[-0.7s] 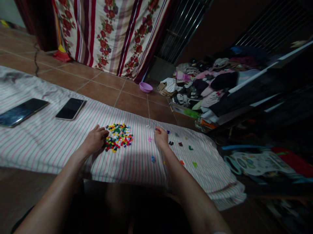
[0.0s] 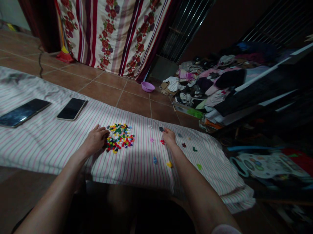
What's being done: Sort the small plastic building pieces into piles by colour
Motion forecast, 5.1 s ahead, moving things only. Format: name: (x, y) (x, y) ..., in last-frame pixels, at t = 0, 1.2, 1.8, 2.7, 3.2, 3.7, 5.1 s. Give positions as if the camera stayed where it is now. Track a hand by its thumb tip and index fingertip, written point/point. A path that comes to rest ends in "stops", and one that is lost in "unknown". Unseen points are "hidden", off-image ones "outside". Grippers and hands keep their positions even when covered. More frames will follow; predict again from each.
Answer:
left hand: (104, 135)/(110, 135) (104, 135)/(109, 134) (102, 136)/(108, 135) (104, 138)/(110, 137) (104, 138)/(109, 137) (106, 137)/(111, 137) (115, 136)/(117, 136)

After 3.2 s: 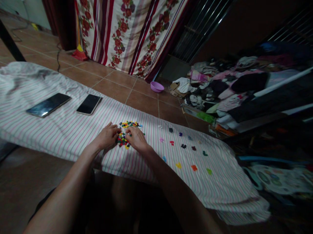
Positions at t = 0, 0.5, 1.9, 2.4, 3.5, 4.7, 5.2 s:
left hand: (118, 134)/(122, 133) (119, 133)/(123, 134) (128, 133)/(128, 133) (129, 132)/(128, 133) (125, 132)/(127, 130) (124, 148)/(121, 129) (129, 147)/(124, 129)
right hand: (128, 134)/(125, 134) (130, 135)/(127, 134) (173, 145)/(170, 142) (189, 146)/(186, 144) (194, 139)/(191, 138) (144, 146)/(143, 137) (141, 143)/(139, 136)

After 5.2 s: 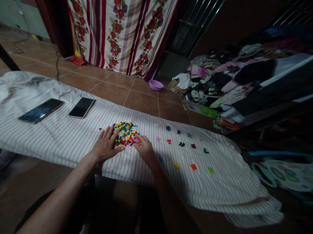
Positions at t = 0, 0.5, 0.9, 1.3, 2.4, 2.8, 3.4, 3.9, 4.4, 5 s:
small black building piece: hidden hidden hidden hidden hidden (134, 138) (160, 139) (180, 143) (182, 145) (183, 144)
right hand: (135, 144)/(133, 136) (135, 142)/(130, 139) (130, 145)/(128, 143) (131, 145)/(128, 145) (133, 143)/(130, 142) (134, 142)/(132, 140) (161, 142)/(158, 138) (181, 145)/(180, 143) (185, 147)/(182, 144) (188, 146)/(186, 143)

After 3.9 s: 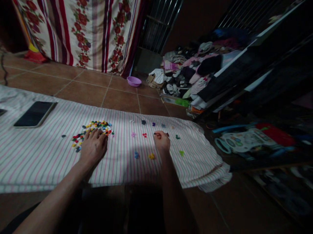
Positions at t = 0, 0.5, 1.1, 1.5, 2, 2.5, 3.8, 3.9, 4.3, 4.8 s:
heap of mixed-colour building pieces: (93, 133) (93, 134) (93, 137) (93, 137) (98, 134) (94, 138) (97, 138) stops
left hand: (107, 138)/(105, 137) (105, 138)/(105, 135) (63, 137)/(65, 134) (66, 139)/(69, 133) (92, 143)/(92, 134) (90, 136)/(86, 127) (102, 145)/(99, 132) (102, 143)/(101, 131) (103, 133)/(102, 125) unknown
right hand: (156, 136)/(155, 134) (160, 137)/(158, 135) (162, 135)/(161, 133) (142, 128)/(140, 125) (109, 128)/(109, 124) (91, 127)/(89, 124) (104, 136)/(101, 129) (104, 136)/(101, 129) (104, 135)/(102, 128) (108, 131)/(104, 127)

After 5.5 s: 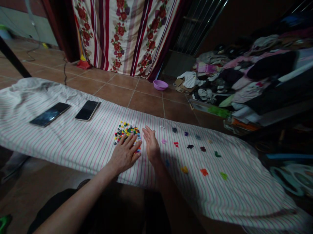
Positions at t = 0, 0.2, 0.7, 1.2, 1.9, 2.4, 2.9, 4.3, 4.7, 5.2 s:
left hand: (139, 153)/(142, 142) (142, 154)/(145, 143) (141, 139)/(139, 129) (132, 136)/(129, 128) (133, 148)/(129, 135) (142, 145)/(140, 134) (142, 152)/(145, 141) (117, 141)/(118, 130) (115, 139)/(117, 128) (119, 141)/(123, 128)
right hand: (154, 132)/(145, 126) (155, 133)/(145, 127) (152, 134)/(142, 130) (151, 134)/(141, 132) (152, 134)/(142, 132) (153, 134)/(142, 132) (154, 135)/(144, 134) (131, 138)/(128, 134) (123, 138)/(120, 135) (131, 134)/(128, 133)

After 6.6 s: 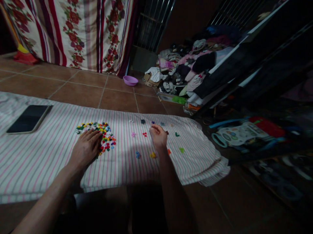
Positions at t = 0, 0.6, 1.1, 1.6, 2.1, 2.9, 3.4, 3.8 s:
small brown building piece: (152, 126) (170, 134) (166, 132) (167, 133) hidden hidden hidden hidden
left hand: (99, 140)/(101, 135) (99, 139)/(103, 133) (100, 139)/(103, 133) (99, 140)/(103, 134) (93, 140)/(98, 134) (86, 144)/(90, 137) unknown
right hand: (151, 128)/(151, 126) (171, 136)/(170, 133) (169, 137)/(168, 130) (169, 137)/(168, 129) (166, 130)/(165, 125) (112, 139)/(109, 139) stops

